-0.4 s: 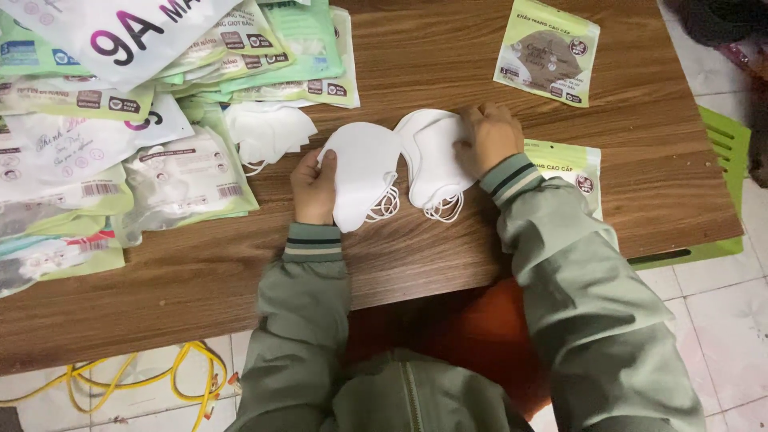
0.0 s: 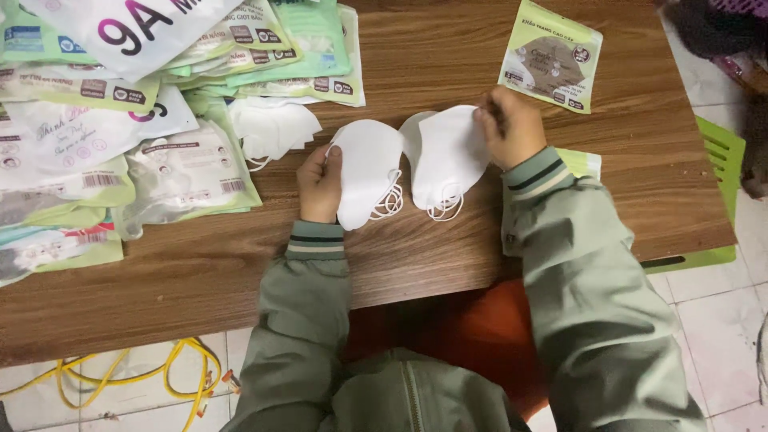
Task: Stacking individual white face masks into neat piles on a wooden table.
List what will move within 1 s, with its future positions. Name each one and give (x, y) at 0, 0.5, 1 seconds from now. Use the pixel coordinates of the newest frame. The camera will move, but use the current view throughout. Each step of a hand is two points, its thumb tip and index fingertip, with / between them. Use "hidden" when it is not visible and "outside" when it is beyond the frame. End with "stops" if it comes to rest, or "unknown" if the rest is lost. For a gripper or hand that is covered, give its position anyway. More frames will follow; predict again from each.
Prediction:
stack of white face masks: (366, 169) (372, 198) (364, 172)
single white face mask: (449, 154) (403, 176) (371, 166)
left hand: (334, 146)/(343, 145) (368, 163)/(370, 160) (332, 152)/(328, 145)
right hand: (477, 112)/(478, 107) (421, 142)/(420, 137) (414, 195)/(429, 138)

